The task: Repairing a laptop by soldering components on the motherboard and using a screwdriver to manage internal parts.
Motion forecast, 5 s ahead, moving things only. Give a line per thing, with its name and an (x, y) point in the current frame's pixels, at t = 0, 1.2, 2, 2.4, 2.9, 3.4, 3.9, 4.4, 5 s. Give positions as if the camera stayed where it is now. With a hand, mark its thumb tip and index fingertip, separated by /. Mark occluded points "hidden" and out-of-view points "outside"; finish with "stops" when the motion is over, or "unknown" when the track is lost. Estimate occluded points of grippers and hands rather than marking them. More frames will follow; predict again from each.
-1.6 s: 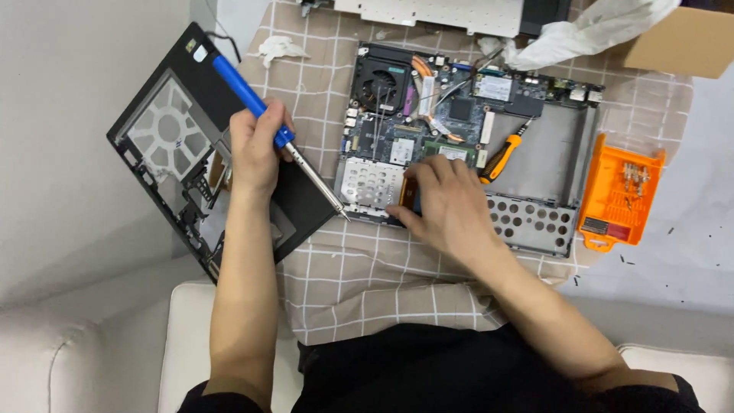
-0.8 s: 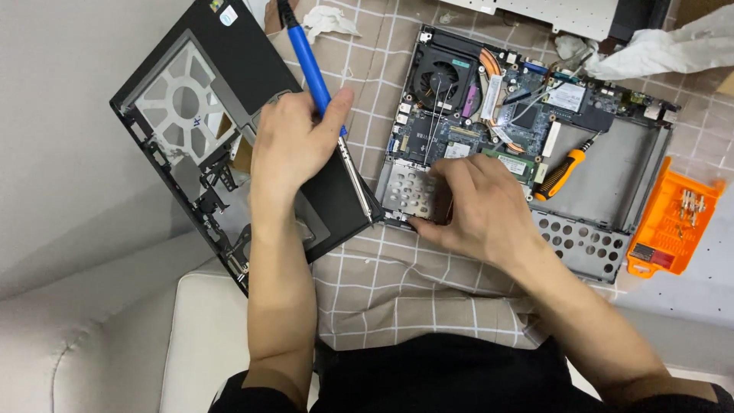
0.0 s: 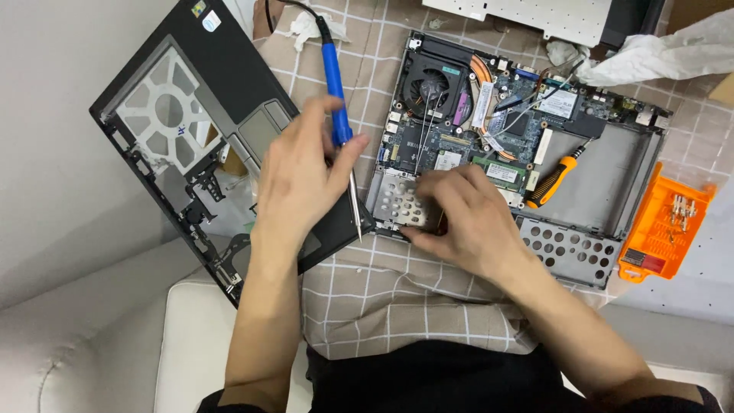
blue soldering iron: (341, 124) (324, 101) stops
orange and black screwdriver: (559, 174) (559, 174) (559, 174) (559, 174) (562, 172) (567, 169) (604, 315) (593, 350) (586, 368)
left hand: (364, 140)/(337, 105) (394, 202)/(367, 197) (402, 227)/(400, 172) (403, 229)/(392, 174) (408, 216)/(385, 165) (404, 195)/(377, 158) (508, 282)/(513, 241) outside outside
right hand: (409, 233)/(422, 192) (472, 254)/(477, 222) (518, 266)/(551, 221) (523, 257)/(550, 221) (562, 196)/(576, 186) (609, 216)/(672, 166) (689, 407)/outside outside outside

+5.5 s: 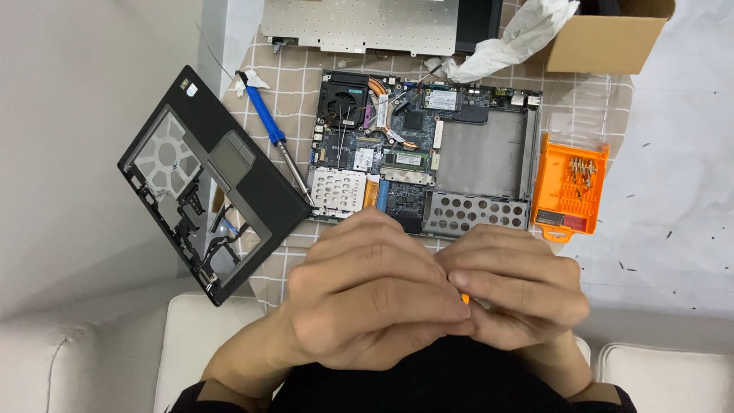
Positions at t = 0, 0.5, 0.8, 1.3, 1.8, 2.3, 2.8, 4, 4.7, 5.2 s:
orange and black screwdriver: (464, 297) (448, 271) (417, 192) (291, 147) (295, 186) (299, 172) hidden hidden hidden (318, 191)
left hand: (471, 320)/(460, 306) (453, 296)/(431, 261) (386, 230)/(377, 183) (283, 147)/(280, 134) (295, 186)/(287, 176) (306, 178)/(304, 163) (312, 186)/(310, 192) (296, 198)/(301, 204) (318, 188)/(299, 190) (306, 189)/(303, 190)
right hand: (445, 312)/(451, 281) (448, 292)/(460, 254) (412, 214)/(448, 172) (383, 154)/(381, 150) (359, 183)/(362, 169) (359, 182)/(362, 171) (363, 191)/(362, 180) (325, 211)/(317, 205) (324, 210)/(320, 200) (328, 187)/(316, 196)

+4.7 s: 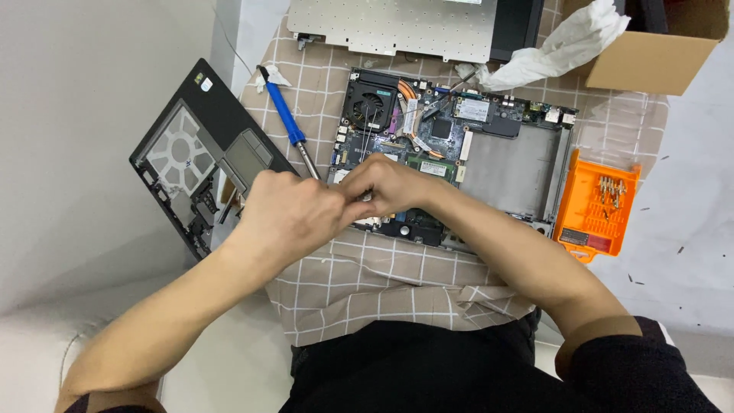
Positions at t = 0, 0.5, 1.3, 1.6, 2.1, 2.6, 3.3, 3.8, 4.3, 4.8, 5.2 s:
orange and black screwdriver: hidden (341, 210) (330, 209) (327, 207) (321, 202) (335, 216) hidden hidden (315, 244) (292, 220) (366, 246)
left hand: (341, 206)/(319, 206) (328, 208)/(324, 206) (300, 224)/(315, 217) (333, 209)/(300, 219) (330, 216)/(334, 201) (329, 193)/(299, 211) (338, 200)/(299, 220) (321, 258)/(333, 232) (322, 246)/(313, 233) (298, 226)/(304, 210) (393, 260)/(405, 240)
right hand: (343, 224)/(339, 212) (348, 201)/(336, 210) (343, 208)/(330, 206) (353, 190)/(330, 180) (336, 223)/(337, 221) (343, 234)/(330, 214) (343, 227)/(336, 206) (337, 222)/(346, 210) (332, 222)/(342, 209) (380, 190)/(382, 173) (486, 255)/(468, 187)

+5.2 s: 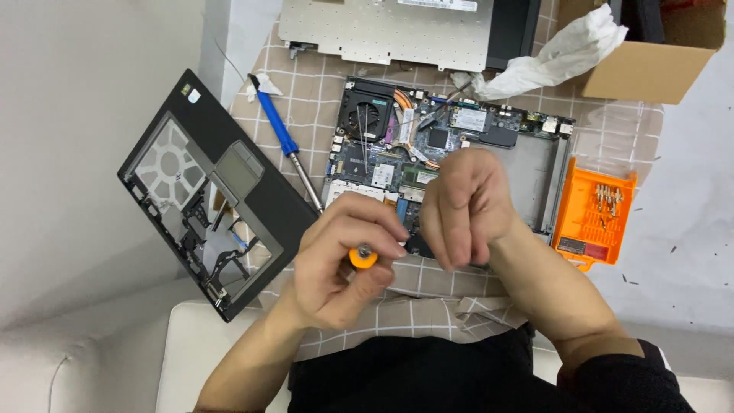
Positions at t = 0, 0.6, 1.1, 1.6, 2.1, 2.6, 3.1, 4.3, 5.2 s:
orange and black screwdriver: (362, 257) (390, 221) (401, 214) (403, 217) (413, 225) (409, 236) (412, 241) (418, 255) (388, 237)
left hand: (390, 271)/(401, 251) (410, 234)/(418, 222) (419, 225)/(424, 212) (422, 229)/(426, 216) (433, 237)/(441, 225) (437, 252)/(435, 238) (440, 258)/(438, 244) (449, 264)/(447, 253) (413, 248)/(415, 232)
right hand: (481, 265)/(463, 198) (570, 215)/(603, 163) (622, 182)/(630, 158) (632, 182)/(650, 171) (616, 180)/(626, 175) (606, 182)/(623, 166) (606, 171)/(620, 157) (596, 160)/(608, 148) (628, 177)/(645, 155)

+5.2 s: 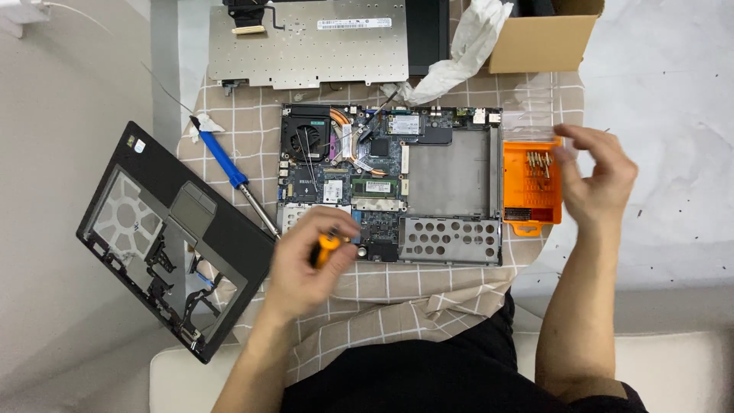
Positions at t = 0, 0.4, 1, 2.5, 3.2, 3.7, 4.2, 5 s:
orange and black screwdriver: (328, 244) (278, 234) (232, 230) (239, 207) (245, 193) (247, 176) (260, 183) (280, 194)
left hand: (354, 251)/(352, 235) (296, 225)/(294, 206) (240, 235)/(240, 210) (249, 209)/(252, 192) (252, 196)/(248, 183) (264, 176)/(246, 167) (274, 186)/(256, 171) (278, 211)/(280, 188)
right hand: (549, 153)/(557, 131) (366, 259)/(361, 227) (313, 243)/(309, 212) (288, 233)/(283, 204) (306, 222)/(310, 205) (299, 231)/(302, 189) (305, 237)/(311, 195) (297, 217)/(294, 185)

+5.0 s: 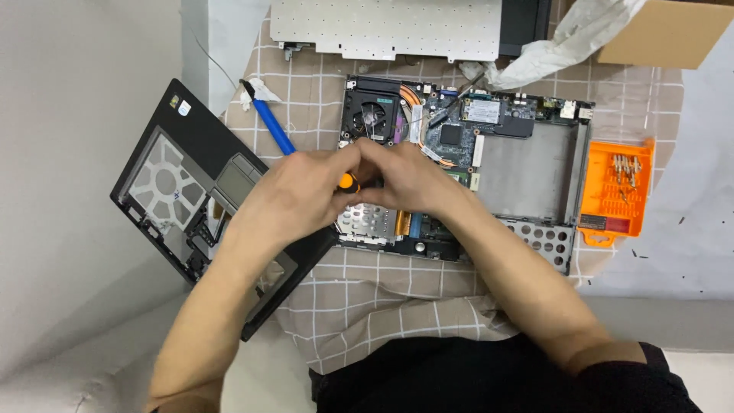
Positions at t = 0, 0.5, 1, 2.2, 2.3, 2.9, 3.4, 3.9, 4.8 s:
left hand: (343, 200)/(349, 176) (350, 198)/(356, 199) (368, 201)/(343, 187) (348, 177)/(337, 183) (351, 174)/(334, 183) (322, 188)/(317, 196) (352, 183)/(344, 181) (339, 175)/(331, 187) (330, 189)/(329, 193)
right hand: (356, 206)/(359, 171) (361, 197)/(348, 181) (359, 212)/(354, 187) (351, 190)/(356, 183) (353, 193)/(358, 188) (353, 200)/(347, 190) (356, 195)/(361, 194) (360, 200)/(363, 193) (360, 193)/(354, 183)

